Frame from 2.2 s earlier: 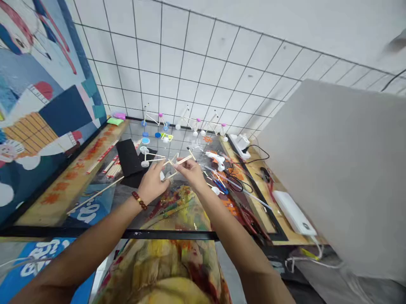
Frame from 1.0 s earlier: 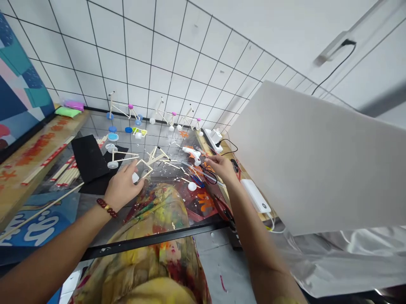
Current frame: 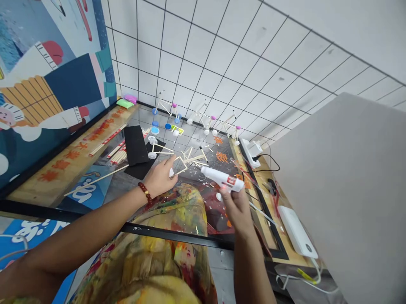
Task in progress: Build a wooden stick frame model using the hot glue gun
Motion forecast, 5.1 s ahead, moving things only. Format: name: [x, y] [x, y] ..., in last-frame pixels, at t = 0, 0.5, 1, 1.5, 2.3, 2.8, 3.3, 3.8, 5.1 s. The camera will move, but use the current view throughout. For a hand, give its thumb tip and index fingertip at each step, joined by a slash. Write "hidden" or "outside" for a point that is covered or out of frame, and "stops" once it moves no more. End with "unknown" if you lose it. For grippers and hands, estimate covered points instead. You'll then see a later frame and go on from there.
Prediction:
white hot glue gun: [223, 179] [201, 167] [198, 166] [197, 169] [204, 177] stops
right hand: [221, 188]/[222, 180] [199, 175]/[204, 168] [197, 173]/[204, 169] [197, 177]/[202, 171] [204, 186]/[208, 180] [205, 185]/[209, 180] stops

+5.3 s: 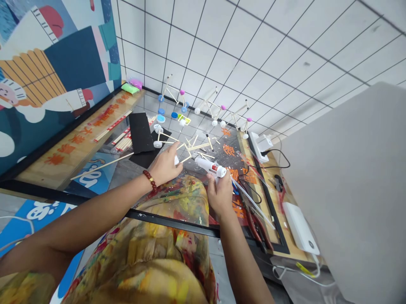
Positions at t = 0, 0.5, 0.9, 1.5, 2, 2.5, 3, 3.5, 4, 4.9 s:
white hot glue gun: [211, 166] [255, 173] [252, 177] [249, 177] [261, 175] [258, 175] [249, 177] [249, 183] stops
triangular wooden stick frame: [200, 146] [200, 146] [200, 146] [200, 146] [200, 146] [200, 146] [200, 146] [200, 146] [208, 150] [207, 152]
stick fork with white cap wheel: [180, 156] [180, 157] [185, 155] [188, 157] [188, 155] [191, 153] [188, 153] [189, 153] [189, 153] [193, 154]
left hand: [179, 163]/[180, 143] [179, 164]/[180, 147] [182, 161]/[185, 147] [184, 161]/[189, 142] [187, 159]/[190, 142] [190, 154]/[189, 148] [189, 155]/[188, 148] [188, 155]/[189, 147] [191, 154]/[194, 148] [193, 153]/[196, 153]
right hand: [209, 174]/[213, 172] [250, 181]/[257, 172] [255, 185]/[256, 175] [251, 185]/[254, 175] [264, 183]/[268, 170] [261, 183]/[261, 170] [258, 186]/[251, 172] [261, 176]/[263, 161] [203, 163]/[203, 163] [205, 164]/[203, 164]

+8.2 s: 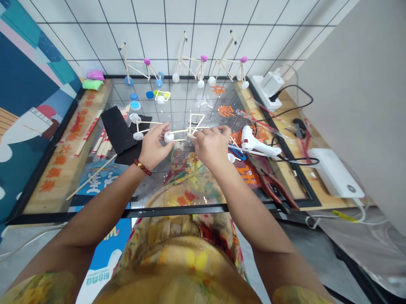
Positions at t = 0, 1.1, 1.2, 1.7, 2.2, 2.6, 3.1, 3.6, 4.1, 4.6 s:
left hand: [173, 142]/[171, 125] [175, 142]/[172, 125] [175, 141]/[169, 121] [189, 157]/[186, 159] [191, 164]/[180, 169] [181, 153]/[184, 155] [184, 161]/[190, 151] [183, 154]/[180, 160] [179, 160]/[179, 160] [178, 161]/[177, 163]
right hand: [196, 138]/[195, 140] [193, 141]/[194, 137] [193, 138]/[195, 129] [181, 162]/[179, 165] [175, 173]/[171, 173] [185, 155]/[176, 148] [190, 148]/[187, 152] [186, 156]/[188, 161] [176, 169]/[176, 168] [149, 211]/[156, 202]

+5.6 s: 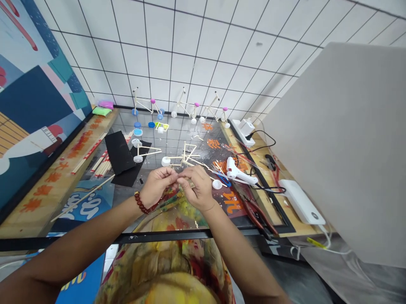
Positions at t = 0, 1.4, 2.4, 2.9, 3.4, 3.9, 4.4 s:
left hand: [182, 175]/[177, 179] [169, 167]/[161, 144] [170, 165]/[167, 149] [172, 164]/[167, 145] [173, 166]/[166, 144] [171, 168]/[163, 144] [125, 142]/[124, 137]
right hand: [180, 179]/[178, 179] [197, 157]/[202, 150] [198, 167]/[198, 169] [196, 170]/[197, 164] [195, 166]/[205, 148] [209, 159]/[216, 146] [211, 164]/[217, 149]

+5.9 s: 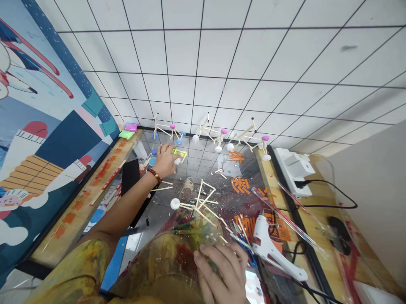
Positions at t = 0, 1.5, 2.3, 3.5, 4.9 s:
square stick frame with white cap: [178, 157] [186, 224] [182, 246] [185, 249] [186, 252]
left hand: [174, 164]/[180, 160] [172, 231]/[180, 219] [178, 233]/[182, 226] [174, 230]/[179, 230] [172, 251]/[192, 251]
right hand: [206, 259]/[196, 256] [201, 241]/[198, 229] [196, 246]/[195, 252] [194, 243]/[192, 244] [200, 246]/[197, 239]

